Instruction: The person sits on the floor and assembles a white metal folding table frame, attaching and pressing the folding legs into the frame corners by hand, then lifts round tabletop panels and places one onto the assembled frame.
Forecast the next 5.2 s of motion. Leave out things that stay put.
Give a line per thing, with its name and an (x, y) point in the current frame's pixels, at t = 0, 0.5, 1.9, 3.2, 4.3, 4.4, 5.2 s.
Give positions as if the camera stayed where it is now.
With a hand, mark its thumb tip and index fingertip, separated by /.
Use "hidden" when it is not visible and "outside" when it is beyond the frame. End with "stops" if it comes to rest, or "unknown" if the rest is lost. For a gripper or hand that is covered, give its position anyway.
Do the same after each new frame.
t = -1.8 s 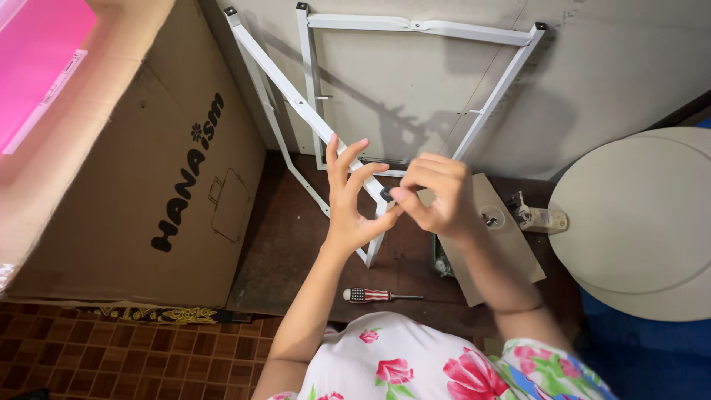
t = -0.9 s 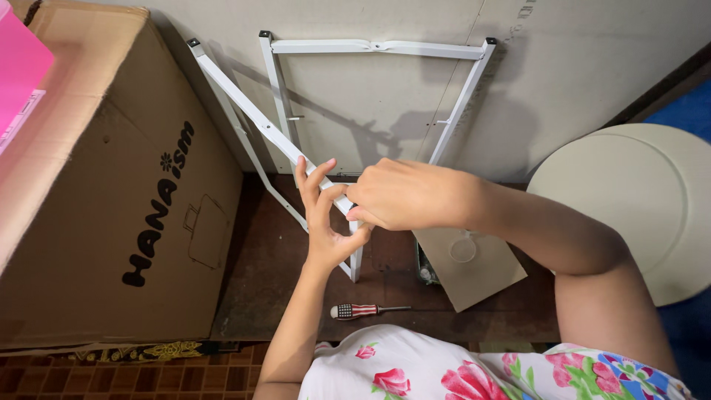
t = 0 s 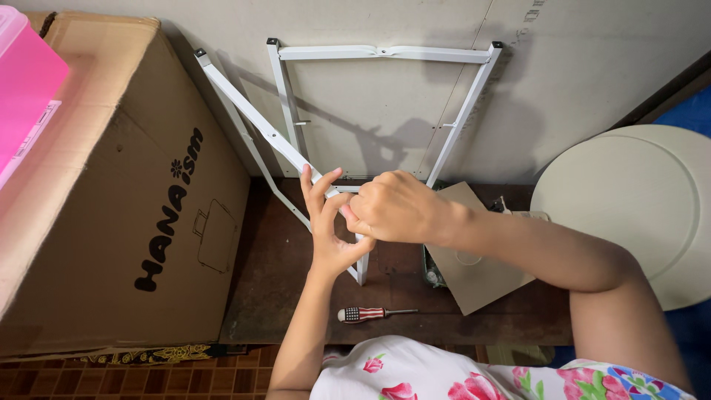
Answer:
right hand: (350, 211)/(376, 213) (352, 223)/(377, 207) (380, 241)/(371, 242) (369, 233)/(368, 217) (366, 232)/(374, 217) (370, 232)/(374, 222) (365, 236)/(371, 220)

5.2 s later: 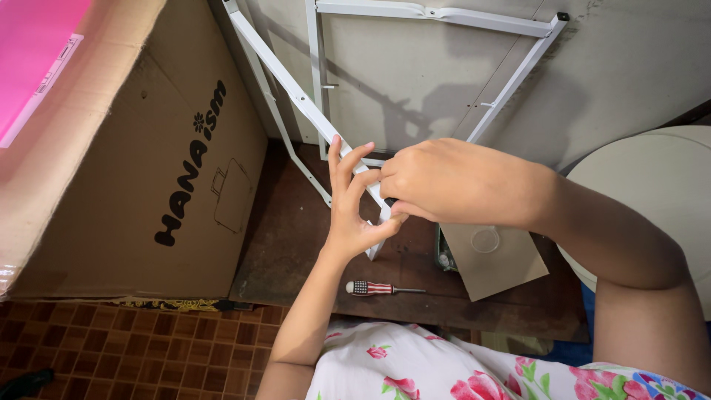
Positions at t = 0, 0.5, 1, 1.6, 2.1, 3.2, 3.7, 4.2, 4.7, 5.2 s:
white metal leg frame: (309, 129) (310, 128) (309, 128) (309, 126) (309, 127) (314, 130) (313, 131) (314, 127) (322, 123) (346, 130)
small black screw: hidden hidden hidden hidden hidden hidden hidden (459, 169) (487, 244) (494, 211)
left hand: (402, 211)/(387, 179) (401, 210)/(386, 178) (401, 211)/(387, 180) (405, 207)/(388, 181) (403, 211)/(387, 178) (407, 213)/(389, 180) (405, 213)/(389, 179) (402, 214)/(385, 183) (397, 213)/(381, 188) (377, 215)/(361, 193)
right hand: (397, 217)/(405, 201) (405, 210)/(410, 204) (388, 216)/(387, 198) (394, 211)/(393, 193) (400, 217)/(384, 207) (411, 223)/(384, 208) (416, 209)/(403, 205) (467, 172)/(457, 165) (484, 243)/(485, 237) (495, 214)/(498, 210)

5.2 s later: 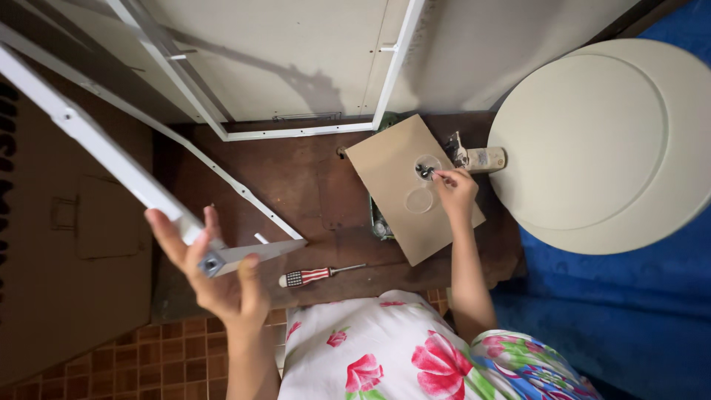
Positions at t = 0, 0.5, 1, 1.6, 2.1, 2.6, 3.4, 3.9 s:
white metal leg frame: (128, 161) (175, 124) (169, 128) (142, 165) (117, 169) (47, 174) outside outside
left hand: (251, 250)/(213, 233) (288, 223)/(281, 211) (297, 230)/(293, 218) (272, 245)/(249, 230) (221, 273)/(193, 253) (164, 303)/(138, 279) (22, 349)/(33, 311) (18, 367)/outside
right hand: (434, 176)/(437, 171) (422, 177)/(424, 174) (424, 174)/(424, 169) (423, 165)/(422, 158) (406, 183)/(403, 176) (376, 197)/(373, 190) (363, 198)/(358, 190) (387, 199)/(383, 193)

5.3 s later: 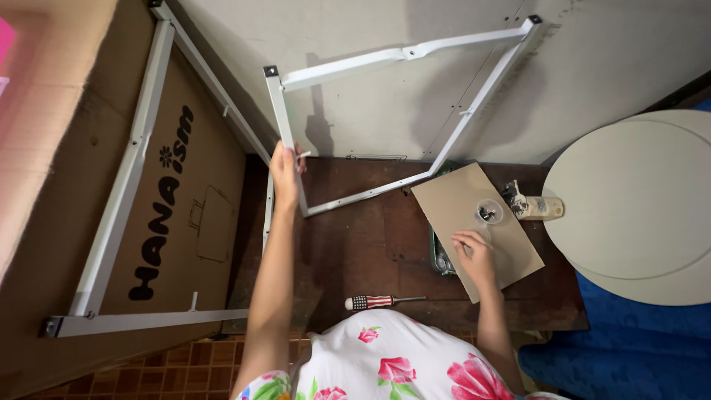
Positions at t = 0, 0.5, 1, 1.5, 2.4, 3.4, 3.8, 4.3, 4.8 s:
white metal leg frame: (387, 122) (348, 180) (349, 181) (351, 180) (228, 191) (206, 212) stops
flag-pattern screwdriver: (378, 301) (378, 301) (378, 301) (378, 301) (376, 304) (379, 299) (398, 300) (459, 313) (514, 304)
left hand: (285, 146)/(300, 152) (261, 270)/(279, 262) (302, 323)/(305, 307) (329, 328)/(331, 308) (233, 325)/(238, 309) (202, 331)/(168, 347) (284, 316)/(265, 329) (338, 267)/(338, 260) (447, 290)/(447, 287)
right hand: (456, 241)/(453, 236) (437, 245)/(434, 238) (379, 276)/(373, 270) (344, 359)/(331, 317) (372, 304)/(363, 288) (365, 314)/(359, 295) (384, 313)/(377, 300) (446, 322)/(440, 310) (504, 318)/(493, 304)

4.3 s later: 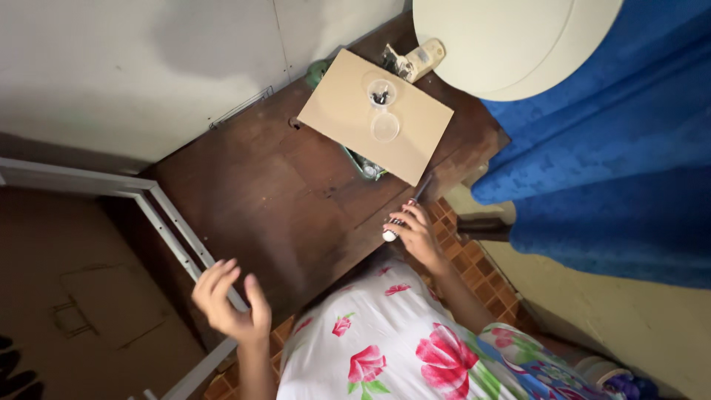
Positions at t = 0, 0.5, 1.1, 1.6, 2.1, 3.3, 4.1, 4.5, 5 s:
flag-pattern screwdriver: (404, 217) (447, 173) (446, 158) (447, 157) (449, 157) (431, 153) stops
flat cardboard sheet: (375, 117) (375, 117) (366, 135) (368, 129) (370, 126) (364, 118) stops
clear plastic screw container: (381, 94) (381, 94) (370, 116) (373, 110) (377, 106) (370, 100) stops
smaller round cream tabletop: (492, 28) (492, 28) (492, 28) (492, 28) (492, 28) (493, 2) (480, 21) (487, 29) (445, 98)
left hand: (246, 275)/(239, 271) (384, 202)/(385, 197) (373, 206)/(377, 211) (375, 200)/(355, 189) (369, 197)/(351, 185) (343, 187)/(343, 182) (338, 187)/(342, 183) (324, 198)/(326, 192) (289, 227)/(286, 220)
right hand: (399, 231)/(387, 226) (444, 193)/(428, 188) (446, 179)/(430, 176) (451, 178)/(438, 172) (455, 177)/(442, 171) (537, 44)/(585, 1) (534, 31)/(555, 20) (541, 69)/(564, 59) (523, 135)/(538, 129)

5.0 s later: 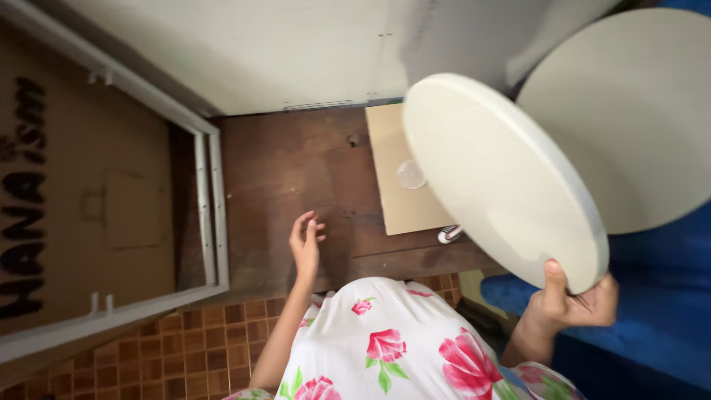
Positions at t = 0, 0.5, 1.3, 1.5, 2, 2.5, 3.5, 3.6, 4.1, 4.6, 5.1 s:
smaller round cream tabletop: (505, 183) (345, 185) (302, 200) (302, 197) (305, 203) (309, 204) (309, 194) stops
left hand: (312, 220)/(312, 212) (262, 225)/(268, 213) (245, 238)/(243, 235) (244, 233)/(239, 229) (251, 239)/(247, 233) (251, 230)/(240, 226) (277, 224)/(240, 216) (278, 221)/(240, 211) (309, 187)/(291, 164) (258, 179)/(234, 168) (299, 237)/(274, 217)
right hand: (557, 258)/(574, 260) (412, 197)/(417, 185) (363, 173)/(376, 159) (366, 173)/(383, 160) (364, 180)/(367, 166) (363, 202)/(380, 182) (350, 219)/(370, 184) (347, 221)/(362, 186) (310, 197)/(303, 172) (338, 164)/(342, 139) (361, 222)/(360, 200)

